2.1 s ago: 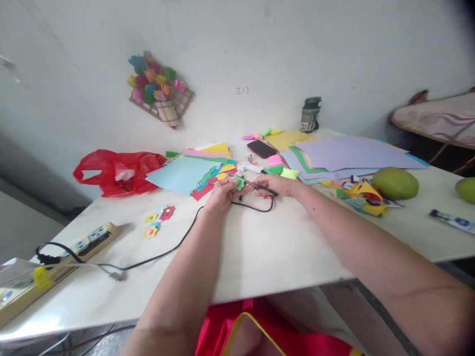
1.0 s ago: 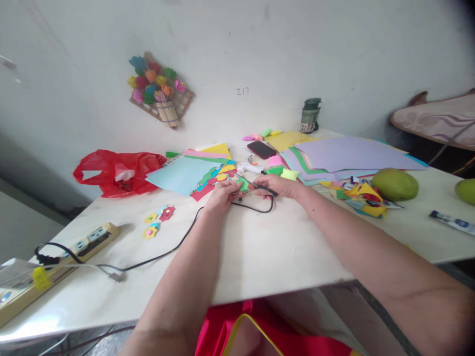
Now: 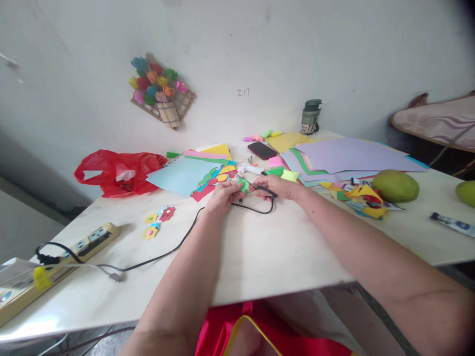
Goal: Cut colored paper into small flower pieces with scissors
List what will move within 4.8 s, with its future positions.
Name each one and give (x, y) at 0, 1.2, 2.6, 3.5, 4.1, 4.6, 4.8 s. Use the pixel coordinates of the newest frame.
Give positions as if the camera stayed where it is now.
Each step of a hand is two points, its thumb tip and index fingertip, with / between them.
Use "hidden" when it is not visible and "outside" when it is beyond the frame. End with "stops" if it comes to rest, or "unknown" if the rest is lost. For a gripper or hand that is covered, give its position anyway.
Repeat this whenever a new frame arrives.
black-handled scissors: (255, 187) (255, 186) (260, 169) (257, 171) (261, 185) stops
right hand: (252, 197)/(254, 194) (252, 194)/(253, 194) (251, 183)/(255, 175) (252, 187)/(254, 177) (258, 194)/(261, 193) stops

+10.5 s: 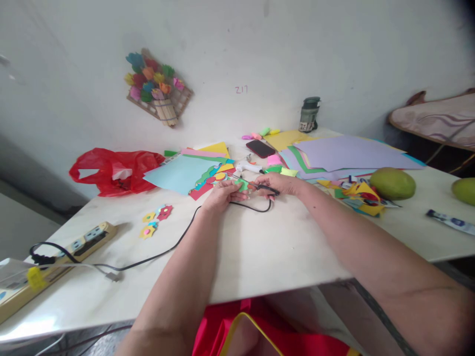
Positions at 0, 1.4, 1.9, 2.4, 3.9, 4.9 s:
black-handled scissors: (257, 185) (258, 183) (259, 183) (257, 174) (259, 164) (253, 171)
right hand: (254, 195)/(253, 193) (254, 191)/(258, 191) (255, 193)/(258, 191) (255, 188)/(256, 183) (249, 177)/(255, 169) (246, 187)/(249, 180)

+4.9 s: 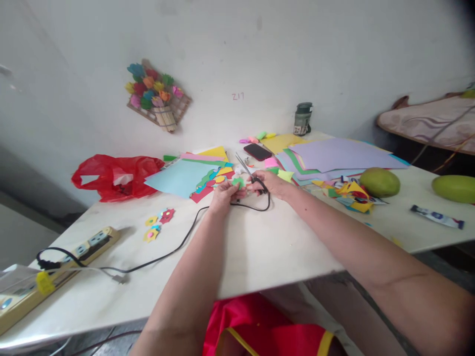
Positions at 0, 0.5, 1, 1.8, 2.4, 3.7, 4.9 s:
black-handled scissors: (252, 174) (255, 184) stops
right hand: (246, 189)/(249, 182) (252, 194)/(260, 192) (252, 197)/(256, 193) (252, 194)/(258, 194) (252, 195)/(254, 195) stops

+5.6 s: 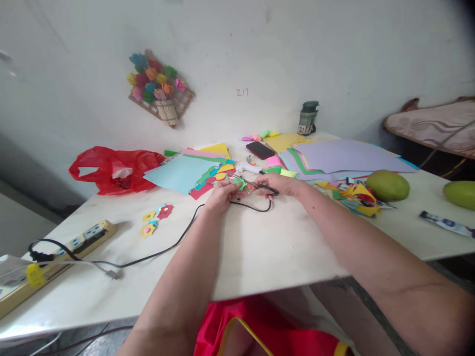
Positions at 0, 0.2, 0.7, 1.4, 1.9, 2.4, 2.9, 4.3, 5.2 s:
black-handled scissors: (256, 185) (256, 185) (256, 185) (256, 185) (256, 184) (258, 171) stops
left hand: (243, 184)/(240, 185) (243, 184)/(239, 188) (243, 182)/(237, 186) (243, 184)/(240, 186) (243, 183)/(238, 186) (247, 185)/(238, 187) (251, 188)/(242, 189) (248, 187)/(243, 187) (244, 181)/(235, 181)
right hand: (252, 194)/(252, 192) (253, 193)/(252, 191) (253, 193)/(252, 191) (254, 194)/(251, 192) (252, 194)/(254, 192) (252, 186)/(253, 177) (251, 187)/(250, 175) (251, 183)/(250, 172) (249, 182)/(254, 174)

